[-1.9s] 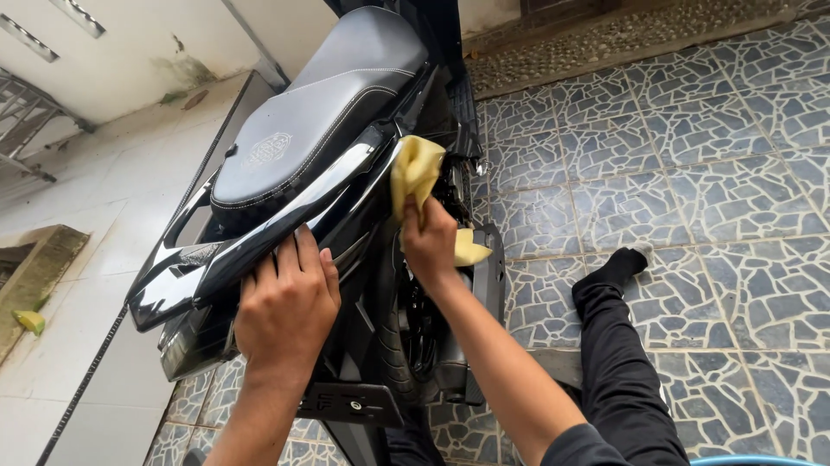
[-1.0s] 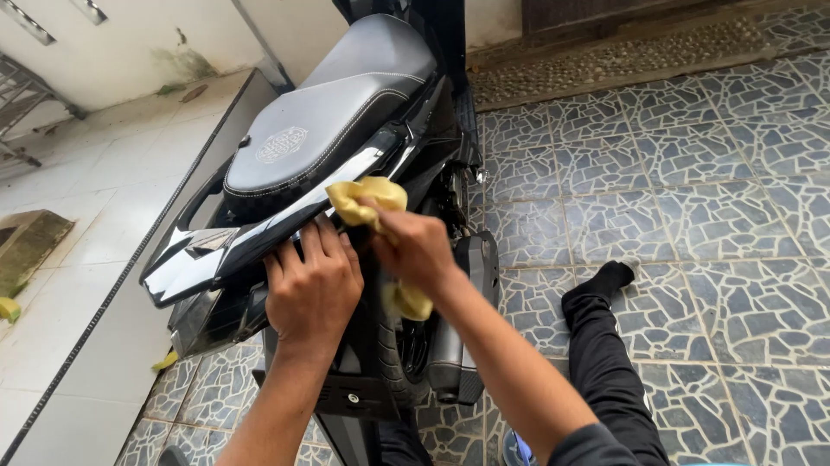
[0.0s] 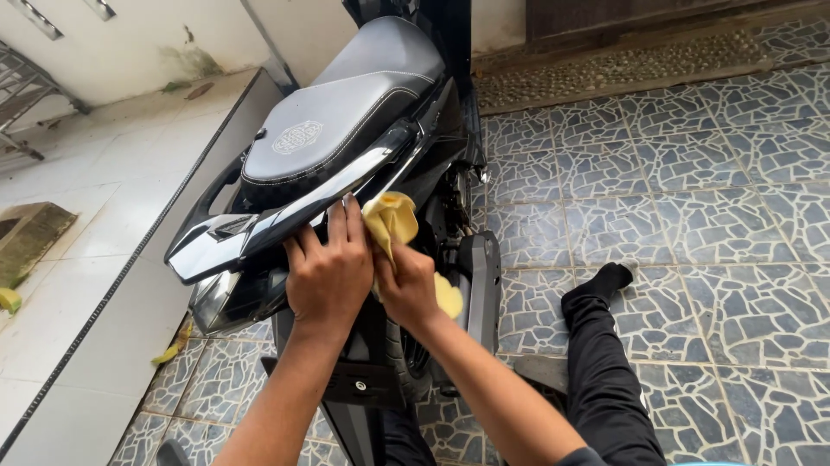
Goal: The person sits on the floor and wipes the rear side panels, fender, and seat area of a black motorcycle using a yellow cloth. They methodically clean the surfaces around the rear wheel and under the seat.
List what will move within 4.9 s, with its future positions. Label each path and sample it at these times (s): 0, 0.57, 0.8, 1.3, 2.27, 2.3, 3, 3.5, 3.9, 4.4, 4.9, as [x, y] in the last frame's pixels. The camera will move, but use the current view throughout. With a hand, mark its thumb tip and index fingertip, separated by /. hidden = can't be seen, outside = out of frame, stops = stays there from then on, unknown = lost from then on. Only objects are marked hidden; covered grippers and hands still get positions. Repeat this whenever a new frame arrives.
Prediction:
yellow cloth: [393, 224] [453, 156] [419, 237] [423, 173] [467, 465] outside [436, 308] [372, 232] [416, 212] [435, 174] [370, 268]
left hand: [357, 222]/[344, 199] [358, 221]/[342, 199] [361, 222]/[344, 200] [352, 225]/[334, 203] [415, 465]/[428, 435] [411, 462]/[425, 440] [338, 272]/[335, 237] [332, 248]/[332, 210] [328, 248]/[333, 210] [330, 248]/[336, 210] [327, 253]/[329, 213]
right hand: [374, 243]/[376, 260] [445, 175]/[436, 187] [396, 197]/[397, 225] [406, 197]/[423, 211] [499, 418]/[493, 440] [500, 418]/[494, 441] [440, 274]/[438, 271] [359, 260]/[356, 258] [389, 233]/[389, 235] [421, 178]/[429, 195] [366, 276]/[368, 303]

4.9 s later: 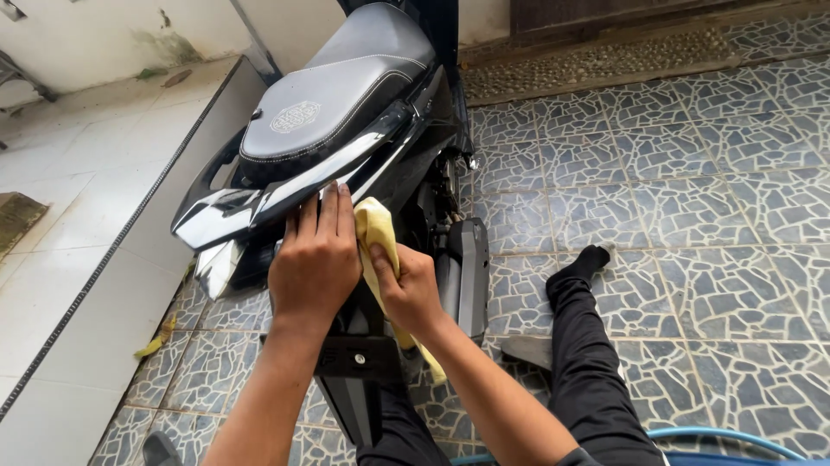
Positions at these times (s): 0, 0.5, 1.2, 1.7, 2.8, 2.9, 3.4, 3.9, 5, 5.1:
yellow cloth: [377, 239] [432, 362] [491, 458] [487, 431] [490, 439] [492, 431] [474, 457] outside [445, 459] [443, 453]
left hand: [335, 225]/[339, 186] [442, 422]/[411, 335] [441, 413]/[463, 415] [457, 412]/[426, 372] [441, 432]/[436, 409] [448, 439]/[439, 408] [434, 448]/[429, 440] outside outside/[426, 408] outside/[417, 413]
right hand: [373, 246]/[375, 273] [457, 330]/[434, 322] [535, 366]/[514, 370] [528, 408]/[543, 332] [533, 413]/[528, 378] [537, 417]/[532, 383] [513, 437]/[509, 413] [522, 447]/[524, 439] outside/[440, 437] outside/[437, 434]

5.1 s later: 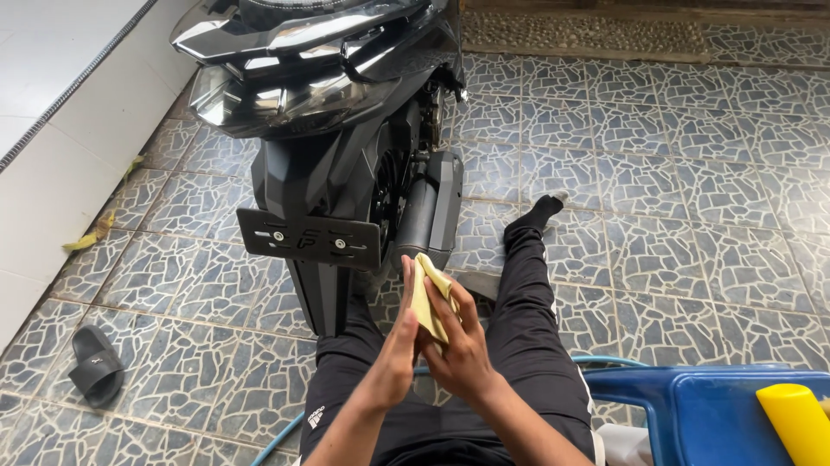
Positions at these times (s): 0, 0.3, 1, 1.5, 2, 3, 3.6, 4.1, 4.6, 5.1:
yellow cloth: [429, 296] [428, 261] [407, 185] [406, 205] [407, 175] [402, 197] [394, 152] [387, 143] [385, 143] [383, 181]
left hand: [410, 311]/[412, 262] [402, 298]/[421, 245] [375, 165]/[318, 155] [377, 154]/[326, 159] [369, 147]/[325, 157] [367, 144]/[323, 155] [366, 151]/[357, 141] [363, 149]/[361, 139] [355, 152]/[354, 140] [354, 157]/[352, 145]
right hand: [419, 330]/[426, 283] [412, 283]/[424, 244] [395, 183]/[402, 179] [396, 203]/[398, 201] [396, 172]/[402, 170] [389, 196]/[393, 188] [386, 153]/[388, 145] [380, 142]/[381, 139] [368, 144]/[376, 140] [369, 176]/[375, 170]

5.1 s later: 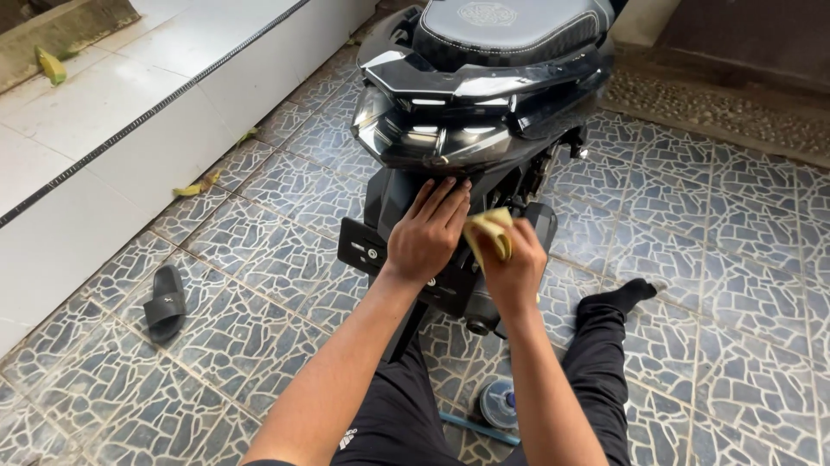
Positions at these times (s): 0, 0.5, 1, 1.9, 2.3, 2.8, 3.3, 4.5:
yellow cloth: [490, 233] [481, 241] [475, 235] [498, 199] [492, 252] [497, 233] [510, 354] [508, 436]
left hand: [468, 201]/[469, 188] [465, 201]/[466, 190] [463, 200]/[468, 188] [467, 202]/[473, 188] [466, 206]/[474, 192] [463, 205]/[470, 191] [488, 301]/[501, 279] [508, 406]/[503, 397]
right hand: [476, 224]/[484, 219] [465, 233]/[474, 226] [456, 237]/[469, 232] [489, 192]/[493, 188] [476, 247]/[482, 247] [485, 226]/[488, 228] [503, 334]/[503, 344] [521, 403]/[516, 393]

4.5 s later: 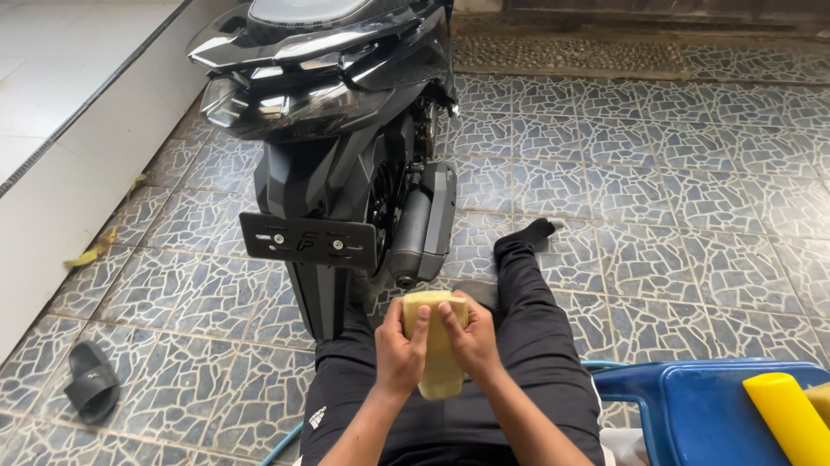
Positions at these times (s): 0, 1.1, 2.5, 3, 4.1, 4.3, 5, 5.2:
yellow cloth: [437, 339] [439, 335] [433, 303] [428, 295] [457, 295] [454, 286] [471, 206] [461, 177]
left hand: [428, 311]/[426, 310] [425, 303]/[433, 308] [427, 324]/[421, 281] [416, 328]/[414, 281] [453, 311]/[430, 285] [449, 300]/[424, 281] [445, 199]/[458, 196] [438, 172]/[448, 172]
right hand: [440, 308]/[437, 306] [449, 299]/[445, 310] [434, 322]/[434, 285] [434, 321]/[436, 285] [462, 296]/[479, 263] [457, 306]/[460, 268] [451, 214]/[492, 190] [447, 180]/[474, 170]

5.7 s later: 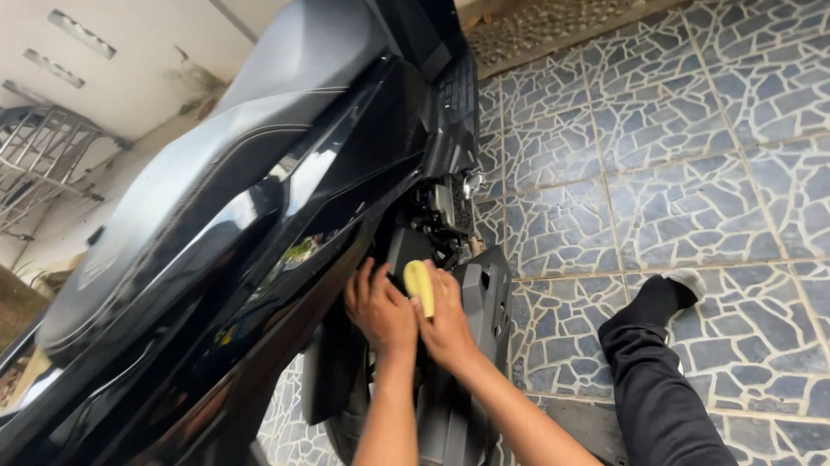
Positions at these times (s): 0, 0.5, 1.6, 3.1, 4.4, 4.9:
yellow cloth: [419, 285] [405, 273] [413, 272] [422, 261] [455, 366] outside
left hand: [385, 278]/[391, 264] [383, 256]/[384, 234] [391, 263]/[394, 234] [397, 269]/[400, 238] [418, 361]/[420, 333] outside
right hand: [414, 299]/[428, 260] [399, 272]/[402, 251] [407, 278]/[412, 257] [421, 271]/[435, 265] [443, 367]/[461, 346] outside

